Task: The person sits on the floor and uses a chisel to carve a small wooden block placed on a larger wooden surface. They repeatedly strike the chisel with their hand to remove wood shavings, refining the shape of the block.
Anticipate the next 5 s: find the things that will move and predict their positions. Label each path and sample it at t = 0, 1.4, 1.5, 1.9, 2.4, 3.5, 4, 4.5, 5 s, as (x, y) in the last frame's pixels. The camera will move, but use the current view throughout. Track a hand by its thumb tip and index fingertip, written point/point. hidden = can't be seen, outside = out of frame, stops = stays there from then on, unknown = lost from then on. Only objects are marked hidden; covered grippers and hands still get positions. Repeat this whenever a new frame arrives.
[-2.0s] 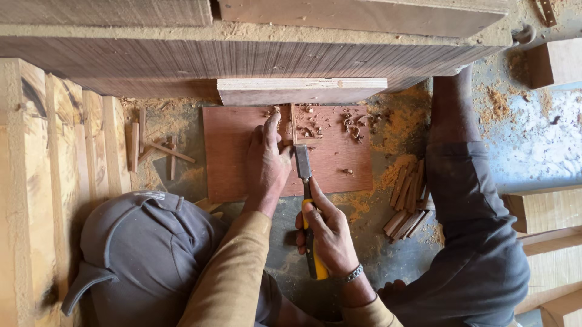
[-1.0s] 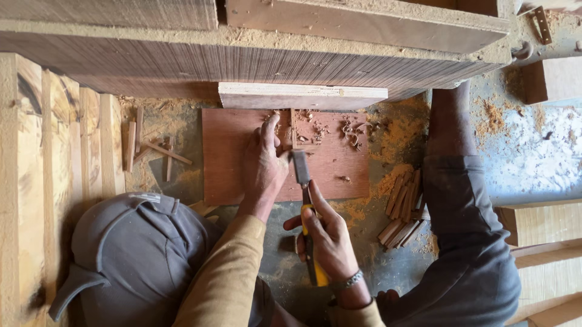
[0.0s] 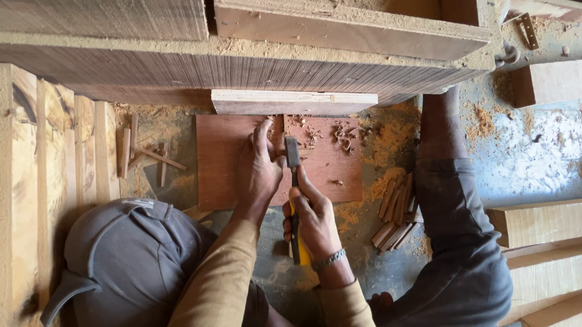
chisel with yellow and black handle: (296, 200) (292, 181) (293, 191) (322, 183) (320, 219) (288, 214) (290, 197) (293, 176) (324, 195)
left hand: (282, 156)/(266, 118) (284, 156)/(262, 121) (285, 159)/(264, 121) (283, 155)/(283, 139) (291, 156)/(268, 142) (284, 151)/(258, 123) (289, 148)/(257, 124) (285, 158)/(263, 128) (283, 151)/(271, 146)
right hand: (292, 190)/(300, 163) (290, 170)/(289, 144) (293, 183)/(293, 159) (332, 179)/(337, 155) (322, 213)/(327, 183) (285, 205)/(294, 180) (291, 186)/(292, 163) (293, 167)/(295, 144) (323, 193)/(332, 164)

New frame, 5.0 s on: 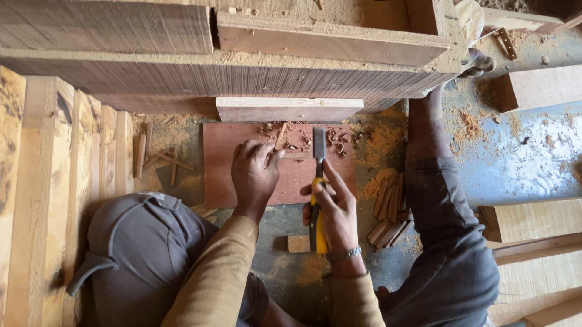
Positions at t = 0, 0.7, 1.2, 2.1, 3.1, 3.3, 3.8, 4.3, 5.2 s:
chisel with yellow and black handle: (319, 189) (298, 218) (294, 210) (289, 202) (287, 207) (283, 178) (286, 194) (302, 207) (316, 183)
left hand: (282, 152)/(271, 148) (286, 157)/(266, 130) (284, 154)/(264, 129) (278, 151)/(263, 128) (281, 154)/(259, 130) (280, 160)/(261, 132) (284, 155)/(261, 132) (290, 160)/(259, 128) (287, 155)/(272, 132)
right hand: (317, 186)/(325, 160) (297, 215)/(301, 189) (293, 204)/(297, 181) (286, 196)/(293, 176) (285, 195)/(292, 173) (284, 173)/(287, 154) (288, 186)/(292, 166) (303, 201)/(310, 178) (316, 177)/(326, 156)

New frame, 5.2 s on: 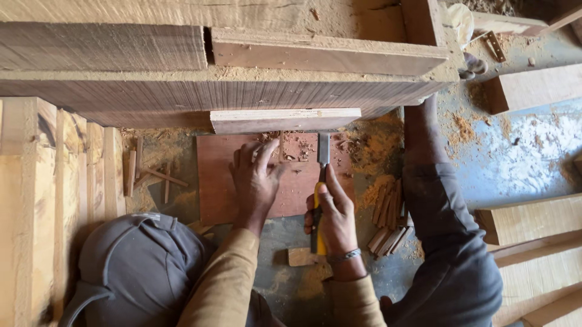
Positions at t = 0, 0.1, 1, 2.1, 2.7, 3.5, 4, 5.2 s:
chisel with yellow and black handle: (321, 193) (326, 199) (305, 224) (296, 210) (295, 203) (296, 201) (310, 197) (329, 223)
left hand: (289, 163)/(274, 141) (287, 158)/(273, 151) (288, 165)/(271, 143) (286, 161)/(267, 135) (285, 163)/(266, 137) (284, 168)/(264, 138) (295, 170)/(264, 135) (287, 162)/(277, 167)
right hand: (321, 187)/(330, 164) (326, 194)/(334, 168) (306, 217)/(306, 192) (295, 202)/(300, 177) (295, 194)/(297, 171) (293, 189)/(296, 166) (316, 192)/(319, 168) (328, 221)/(334, 193)

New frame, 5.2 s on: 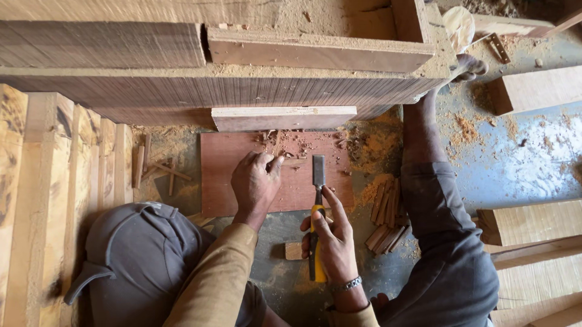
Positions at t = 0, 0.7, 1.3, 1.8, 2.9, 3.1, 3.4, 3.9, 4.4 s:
chisel with yellow and black handle: (318, 216) (303, 217) (295, 222) (292, 221) (284, 223) (276, 222) (286, 221) (304, 213) (296, 222)
left hand: (281, 159)/(271, 163) (287, 166)/(269, 153) (280, 164)/(269, 150) (279, 163)/(267, 146) (282, 160)/(262, 137) (281, 162)/(261, 137) (283, 161)/(261, 136) (291, 165)/(258, 135) (281, 168)/(261, 133)
right hand: (316, 213)/(325, 188) (302, 217)/(306, 189) (293, 220)/(300, 194) (289, 220)/(298, 193) (279, 222)/(291, 197) (273, 220)/(288, 192) (282, 218)/(293, 193) (301, 211)/(307, 179) (295, 224)/(301, 197)

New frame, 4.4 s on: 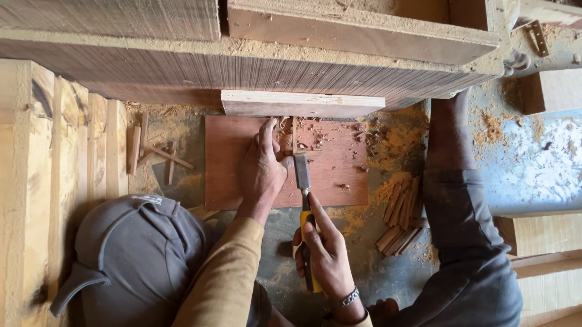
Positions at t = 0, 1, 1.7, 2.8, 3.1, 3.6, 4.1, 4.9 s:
chisel with yellow and black handle: (307, 222) (293, 215) (292, 217) (297, 217) (300, 217) (305, 220) (297, 215) (294, 204)
right hand: (307, 224)/(313, 195) (291, 212)/(301, 185) (290, 211)/(300, 184) (296, 213)/(304, 187) (301, 212)/(307, 184) (304, 215)/(312, 186) (298, 208)/(304, 180) (291, 200)/(301, 173)

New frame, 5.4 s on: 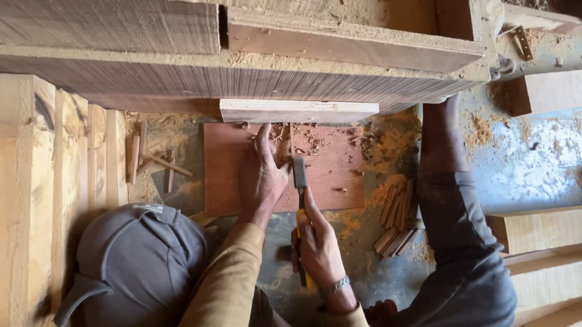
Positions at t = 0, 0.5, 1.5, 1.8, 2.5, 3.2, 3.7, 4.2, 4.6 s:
chisel with yellow and black handle: (302, 221) (301, 199) (348, 227) (347, 221) (333, 222) (318, 225) (310, 220) (303, 197) (303, 182)
left hand: (290, 160)/(266, 125) (296, 157)/(268, 123) (290, 153)/(286, 145) (280, 148)/(274, 143) (299, 165)/(280, 149) (299, 164)/(282, 142) (300, 159)/(277, 133) (293, 161)/(277, 132) (295, 161)/(277, 135)
right hand: (302, 216)/(308, 185) (299, 190)/(305, 160) (347, 227)/(355, 197) (345, 223)/(353, 193) (332, 224)/(340, 192) (321, 228)/(322, 199) (311, 221)/(314, 192) (303, 192)/(306, 168) (304, 181)/(306, 158)

